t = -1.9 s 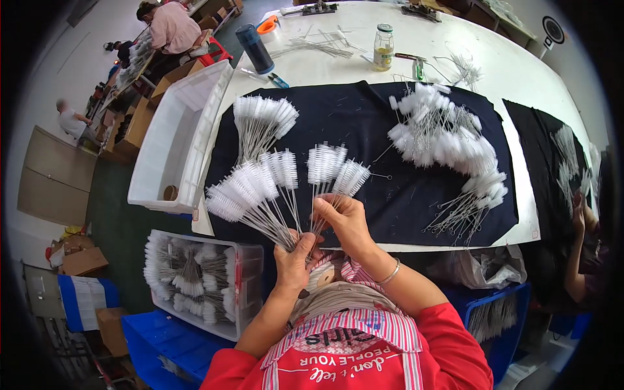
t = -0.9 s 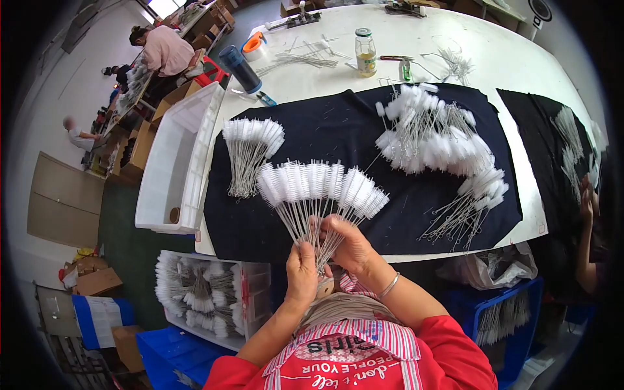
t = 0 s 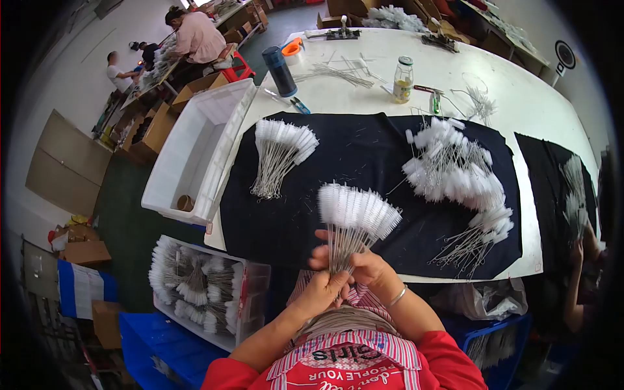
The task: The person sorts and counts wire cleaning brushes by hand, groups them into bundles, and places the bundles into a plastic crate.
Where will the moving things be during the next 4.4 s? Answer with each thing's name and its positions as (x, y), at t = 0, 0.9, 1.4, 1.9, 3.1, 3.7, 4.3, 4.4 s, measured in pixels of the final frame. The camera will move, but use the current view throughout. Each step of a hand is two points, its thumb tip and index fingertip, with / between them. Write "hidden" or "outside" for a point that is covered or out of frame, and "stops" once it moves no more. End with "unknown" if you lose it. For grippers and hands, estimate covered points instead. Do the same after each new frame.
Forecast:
bundle of white wire brushes: (351, 229) (362, 230) (341, 176) (312, 201) (298, 148) (307, 150) stops
bundle of white wire brushes: (280, 155) (277, 150) (236, 171) (249, 208) (212, 221) (231, 219) (236, 219) (240, 220)
left hand: (344, 271)/(349, 278) (275, 172)/(259, 159) (249, 200)/(255, 176) (263, 234)/(273, 211) (244, 259)/(246, 220) (251, 255)/(258, 221) (255, 260)/(270, 226) (255, 261)/(273, 227)
right hand: (354, 253)/(321, 234) (347, 245)/(343, 233) (320, 184)/(329, 185) (313, 194)/(305, 212) (292, 167)/(311, 133) (268, 199)/(271, 204) (272, 226)/(270, 231) (274, 227)/(271, 232)

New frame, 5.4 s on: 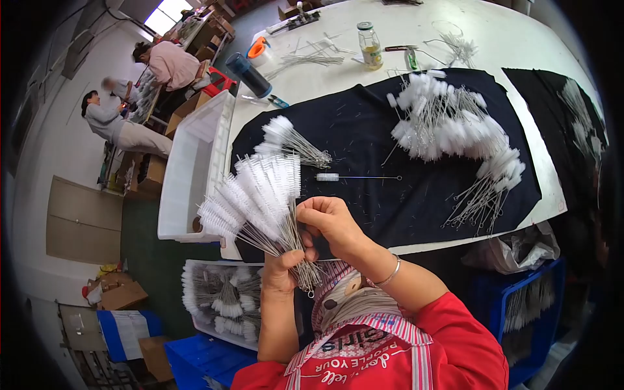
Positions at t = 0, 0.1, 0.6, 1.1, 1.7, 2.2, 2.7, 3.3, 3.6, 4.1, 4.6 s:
bundle of white wire brushes: (265, 214) (271, 210) (281, 201) (282, 204) (287, 206) (286, 210) (291, 236) (283, 224) (289, 220) (270, 228) (293, 230)
single white wire brush: hidden hidden hidden hidden (319, 199) (327, 193) (375, 155) (493, 192) (503, 186) hidden hidden
left hand: (300, 255)/(300, 228) (303, 250)/(304, 222) (311, 240)/(315, 209) (316, 249)/(314, 211) (318, 249)/(319, 214) (317, 253)/(314, 215) (320, 273)/(316, 238) (316, 263)/(308, 223) (322, 265)/(318, 222) (301, 275)/(307, 230) (316, 266)/(321, 253)
right hand: (297, 210)/(296, 217) (304, 206)/(304, 213) (326, 200)/(321, 205) (333, 197)/(332, 199) (321, 205)/(318, 210) (326, 198)/(326, 201) (380, 144)/(378, 146) (490, 187)/(488, 187) (507, 177)/(505, 179) (331, 228)/(324, 230) (316, 228)/(320, 234)

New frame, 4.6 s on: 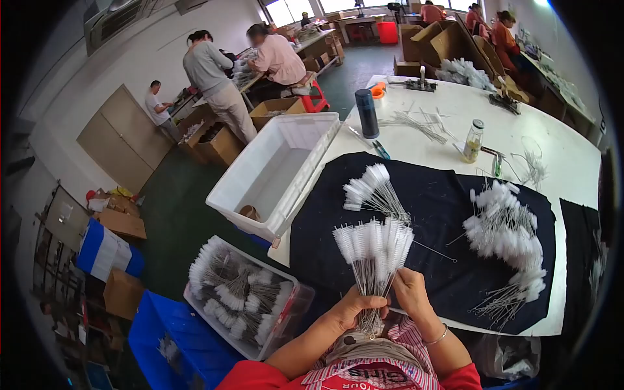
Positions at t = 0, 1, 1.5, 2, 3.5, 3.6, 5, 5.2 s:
bundle of white wire brushes: (378, 195) (378, 195) (378, 195) (378, 195) (342, 223) (333, 240) (324, 245) (326, 254)
bundle of white wire brushes: (373, 265) (332, 252) (331, 252) (351, 260) (297, 261) (299, 263) (308, 250) (313, 259)
left hand: (383, 301)/(386, 292) (347, 238)/(355, 235) (341, 230)/(346, 231) (355, 278)/(360, 270) (326, 267)/(324, 268) (322, 273)/(320, 265) (341, 248)/(354, 242) (338, 234)/(348, 228)
right hand: (392, 272)/(390, 277) (313, 278)/(318, 256) (312, 227)/(323, 228) (334, 310)/(340, 293) (339, 253)/(350, 230) (328, 273)/(342, 248) (316, 285)/(328, 247) (304, 252)/(329, 247)

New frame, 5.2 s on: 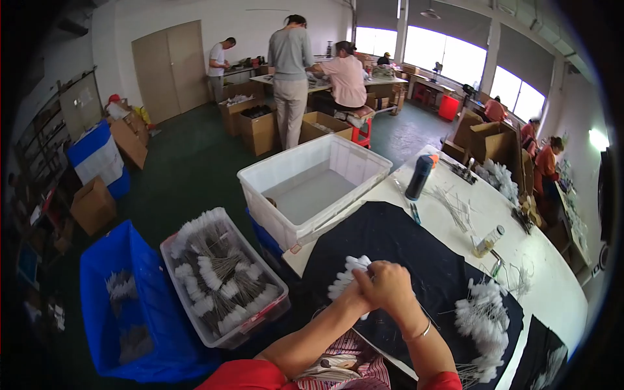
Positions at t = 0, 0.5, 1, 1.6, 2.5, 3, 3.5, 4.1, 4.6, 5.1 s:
bundle of white wire brushes: (357, 281) (356, 278) (341, 303) (217, 256) (176, 245) (174, 249) (172, 245) (176, 247) stops
bundle of white wire brushes: (349, 281) (345, 279) (342, 300) (207, 262) (171, 238) (171, 243) (170, 238) (173, 241) (178, 241) (178, 243)
left hand: (375, 269)/(386, 267) (358, 253)/(362, 246) (367, 293)/(379, 296) (253, 284)/(252, 279) (188, 260)/(170, 259) (186, 265)/(173, 261) (182, 252)/(166, 259) (182, 259)/(167, 255) (180, 257)/(161, 255) (182, 262)/(178, 268)
right hand: (356, 273)/(374, 277) (354, 250)/(363, 255) (357, 312)/(386, 273) (250, 303)/(249, 269) (288, 285)/(293, 252) stops

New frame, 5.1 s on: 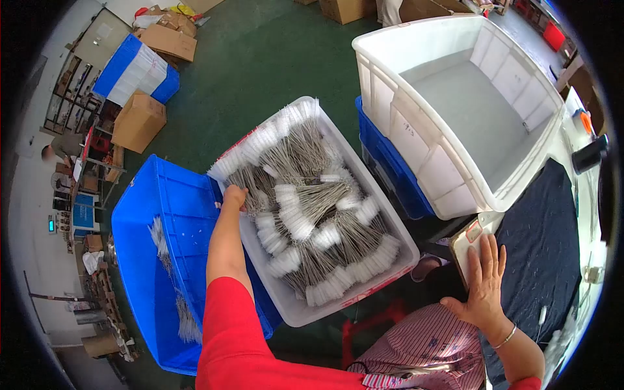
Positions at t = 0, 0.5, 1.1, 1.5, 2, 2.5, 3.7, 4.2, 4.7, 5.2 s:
bundle of white wire brushes: (241, 180) (242, 181) (245, 167) stops
bundle of white wire brushes: (238, 180) (241, 180) (245, 167) stops
left hand: (247, 189)/(242, 197) (249, 191)/(245, 198) (272, 167)/(266, 173) (229, 152)/(230, 154) (318, 181)/(319, 176) (252, 149)/(253, 150) (431, 323)/(428, 318) (483, 387)/(487, 383) outside (511, 382)/(514, 376)
right hand: (442, 301)/(474, 248) (444, 300)/(474, 249) (446, 301)/(475, 250) (446, 300)/(475, 250) (450, 302)/(475, 255) (454, 302)/(479, 255) (448, 366)/(454, 362) outside outside (528, 360)/(529, 361)

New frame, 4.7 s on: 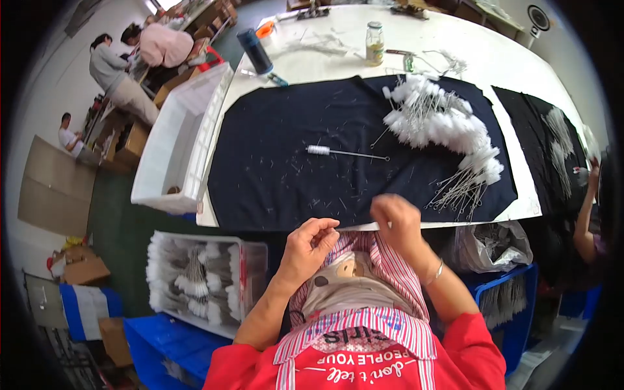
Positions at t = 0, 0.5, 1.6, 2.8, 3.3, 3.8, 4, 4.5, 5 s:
single white wire brush: (348, 153) (343, 153) (367, 164) (501, 187) (491, 188) hidden hidden hidden hidden
small bunch of white wire brushes: hidden hidden hidden (435, 69) (409, 71) (413, 79) (414, 80) (408, 51) (407, 107)
left hand: (333, 234)/(333, 224) (332, 207)/(332, 200) (373, 147)/(377, 151) (414, 116)/(403, 108) (396, 70)/(386, 73) (422, 75)/(414, 76) (416, 78)/(414, 80) (413, 47)/(415, 51) (412, 95)/(420, 107)
right hand: (376, 211)/(378, 205) (383, 165)/(386, 164) (416, 226)/(416, 230) (489, 193)/(487, 204) (497, 193)/(495, 201) (496, 204)/(492, 210) (499, 205)/(496, 211) (492, 176)/(491, 181) (449, 92)/(446, 93)

